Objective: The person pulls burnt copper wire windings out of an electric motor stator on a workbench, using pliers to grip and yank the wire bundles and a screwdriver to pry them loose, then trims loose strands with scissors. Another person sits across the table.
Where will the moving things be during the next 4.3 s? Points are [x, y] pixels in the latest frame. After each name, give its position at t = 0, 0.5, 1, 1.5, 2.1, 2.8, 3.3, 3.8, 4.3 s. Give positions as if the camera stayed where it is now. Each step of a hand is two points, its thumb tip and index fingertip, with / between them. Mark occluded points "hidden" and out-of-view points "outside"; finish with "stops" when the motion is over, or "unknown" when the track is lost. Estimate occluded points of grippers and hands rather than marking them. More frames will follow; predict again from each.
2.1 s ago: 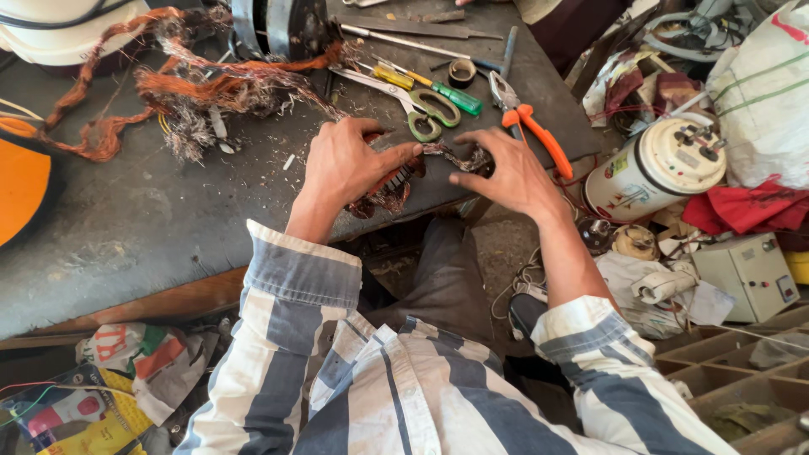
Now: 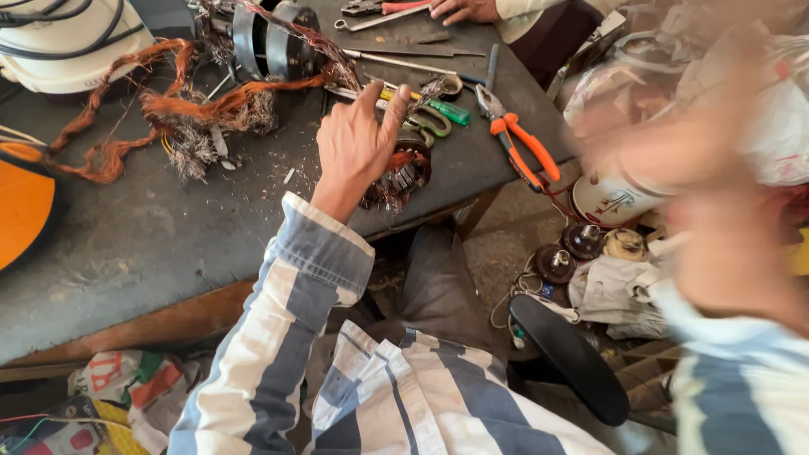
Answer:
round motor stator with copper windings: [393, 171] [366, 172] [375, 155] [372, 137] [387, 130] [353, 142] stops
orange-handled pliers: [509, 130] [509, 130] [509, 130] [509, 130] [509, 130] [509, 130] [510, 132] [448, 239] [413, 221]
left hand: [406, 91]/[380, 89] [458, 181]/[432, 117] [537, 366]/[611, 304] [578, 428]/[685, 425] [400, 137]/[377, 66] [366, 103]/[349, 78] [377, 109]/[349, 104] [382, 107]/[345, 91] [384, 112]/[350, 103]
right hand: [499, 129]/[520, 36] [391, 151]/[388, 121] [374, 99]/[378, 104] [379, 84]/[382, 87] [391, 97]/[383, 94] [476, 170]/[489, 135] [516, 173]/[530, 150] [487, 280]/[467, 248] [452, 255]/[435, 222]

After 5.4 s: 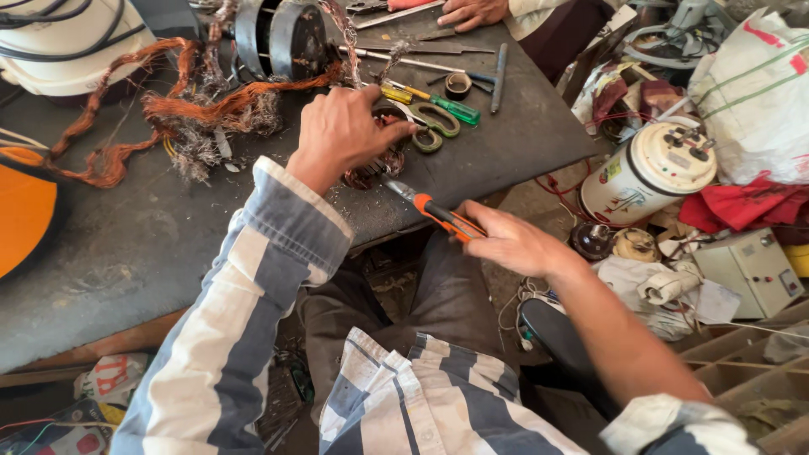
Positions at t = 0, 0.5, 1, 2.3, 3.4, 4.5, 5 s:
round motor stator with copper windings: [372, 149] [354, 140] [352, 138] [347, 139] [349, 138] [362, 147] [395, 152]
orange-handled pliers: [432, 210] [444, 208] [436, 178] [431, 154] [429, 156] [437, 208] [431, 230]
left hand: [413, 127]/[372, 106] [370, 98]/[339, 89] [377, 97]/[334, 88] [372, 98]/[340, 98] [375, 102]/[354, 97] [378, 99]/[350, 90] [430, 146]/[412, 47]
right hand: [470, 249]/[459, 231] [494, 231]/[478, 205] [486, 195]/[492, 175] [486, 174]/[502, 172] [453, 184]/[459, 186] [498, 235]/[489, 205] [495, 256]/[472, 248]

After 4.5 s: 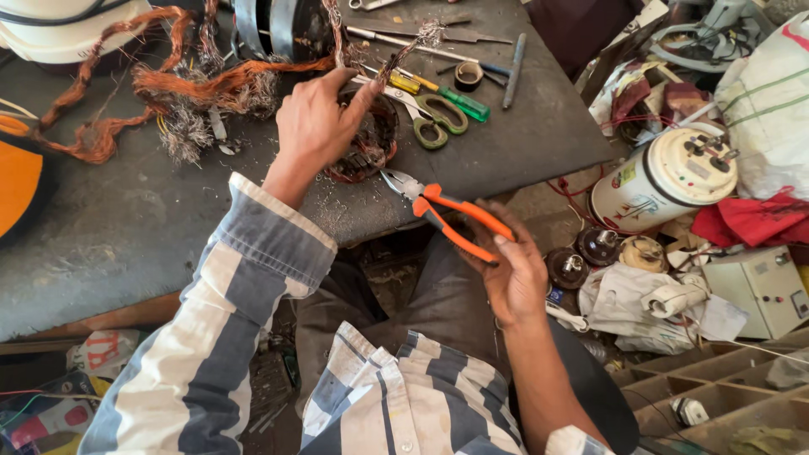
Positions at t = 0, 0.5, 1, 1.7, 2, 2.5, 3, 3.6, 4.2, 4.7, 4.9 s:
round motor stator with copper windings: [360, 136] [395, 144] [391, 145] [406, 140] [406, 136] [398, 134] [397, 134] [388, 132] [411, 135] [395, 137] [407, 138]
orange-handled pliers: [435, 206] [427, 228] [422, 245] [430, 241] [423, 227] [430, 221] [427, 214] [418, 215] [411, 215] [432, 211] [433, 210]
left hand: [379, 86]/[351, 75] [432, 140]/[419, 32] [425, 108]/[417, 20] [439, 96]/[426, 33] [438, 89]/[420, 31] [430, 75]/[408, 33] [418, 66]/[408, 50] [400, 71]/[402, 63] [428, 90]/[426, 87] [416, 87]/[409, 80] [425, 95]/[421, 84]
right hand: [498, 239]/[491, 206] [493, 260]/[470, 250] [464, 281]/[446, 257] [460, 303]/[436, 255] [455, 291]/[432, 237] [457, 283]/[450, 258] [455, 274]/[447, 252] [434, 276]/[426, 254] [419, 280]/[420, 256] [454, 268]/[448, 247] [452, 268]/[439, 249]

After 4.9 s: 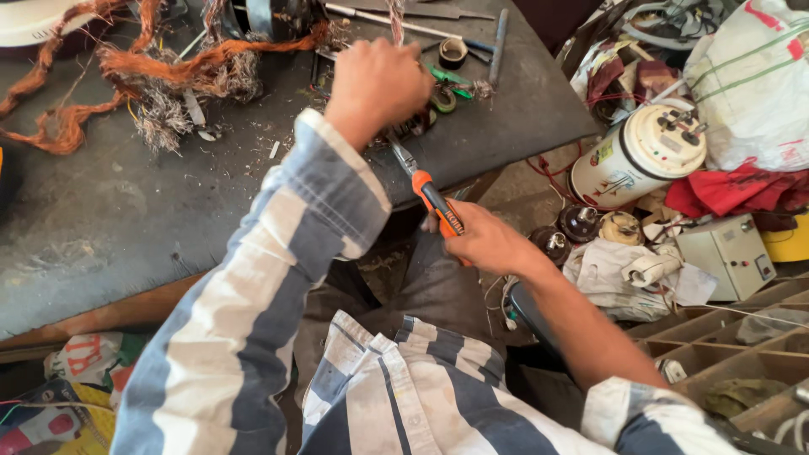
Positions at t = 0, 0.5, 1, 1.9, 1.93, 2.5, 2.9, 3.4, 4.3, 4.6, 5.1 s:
round motor stator with copper windings: [396, 116] [395, 116] [400, 116] [389, 115] [389, 115] [392, 118] [386, 123] stops
orange-handled pliers: [426, 188] [402, 194] [406, 192] [407, 183] [405, 183] [402, 188] [406, 185] [404, 187] [414, 184] [418, 178] [392, 183]
left hand: [413, 71]/[407, 60] [422, 73]/[406, 65] [425, 75]/[408, 69] [418, 70]/[397, 68] [416, 70]/[396, 70] [420, 76]/[401, 73] [415, 73]/[395, 69] [411, 70]/[395, 63] [412, 74]/[390, 68] stops
right hand: [449, 245]/[434, 227] [415, 246]/[391, 218] [423, 251]/[401, 217] [422, 239]/[399, 213] [419, 240]/[395, 212] [419, 243]/[391, 204] [422, 241]/[408, 222] [422, 236]/[394, 205] [433, 237]/[418, 216] [439, 231]/[424, 210] [403, 237]/[378, 209]

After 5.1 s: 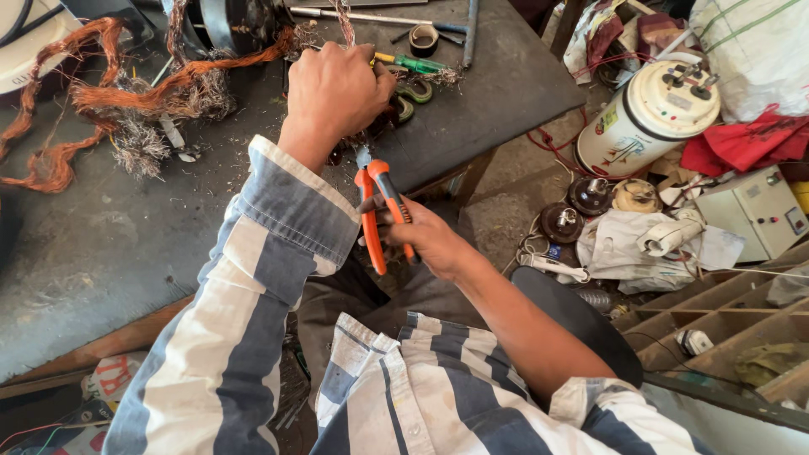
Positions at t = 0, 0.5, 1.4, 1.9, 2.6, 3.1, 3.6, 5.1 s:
round motor stator with copper windings: [359, 123] [357, 126] [352, 125] [356, 126] [352, 126] [351, 125] [349, 123] [317, 114]
orange-handled pliers: [375, 183] [394, 192] [386, 180] [394, 201] [392, 194] [388, 171] [366, 160] [483, 54]
long burnt wire bundle: [344, 20] [344, 20] [344, 20] [344, 20] [344, 20] [344, 20] [344, 20] outside
left hand: [383, 71]/[362, 71] [379, 71]/[364, 64] [370, 66]/[349, 67] [377, 72]/[357, 69] [374, 71]/[357, 67] [373, 70]/[353, 66] [361, 61]/[341, 64] [314, 15]/[302, 44]
right hand: [392, 237]/[365, 210] [418, 240]/[384, 217] [399, 228]/[374, 203] [417, 234]/[383, 213] [408, 238]/[383, 213] [406, 217]/[388, 205] [393, 203]/[372, 194] [356, 112]/[355, 75]

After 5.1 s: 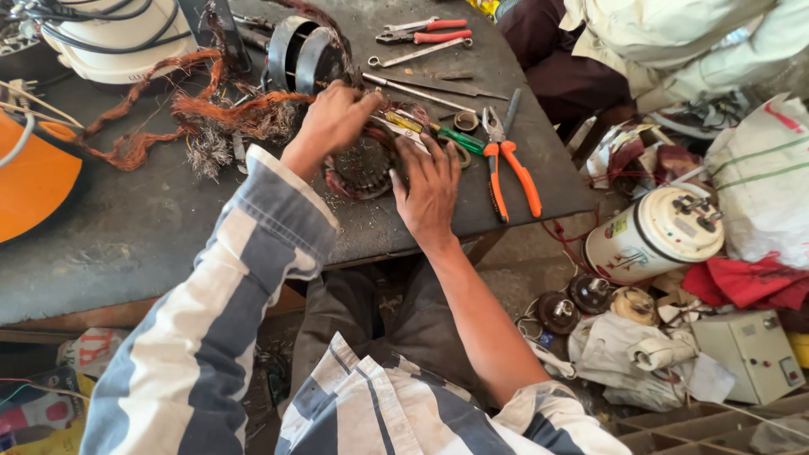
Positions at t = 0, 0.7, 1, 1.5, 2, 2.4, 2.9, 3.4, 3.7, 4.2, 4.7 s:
round motor stator with copper windings: [359, 164] [356, 148] [359, 148] [360, 160] [363, 165] [364, 170] [368, 163] [372, 166] [372, 161] [380, 171] [384, 174]
long burnt wire bundle: [331, 33] [312, 54] [313, 45] [179, 57] [14, 72] [84, 145] [172, 178] stops
left hand: [379, 90]/[363, 107] [366, 61]/[366, 79] [340, 26]/[353, 46] unknown
right hand: [392, 171]/[400, 143] [369, 192]/[367, 157] [368, 195]/[374, 165] [367, 203]/[376, 177] [371, 209]/[377, 183] [372, 215]/[379, 188] [378, 213]/[382, 185] [385, 207]/[388, 187] [400, 177]/[399, 164] [381, 151]/[372, 128] [391, 145]/[384, 132]

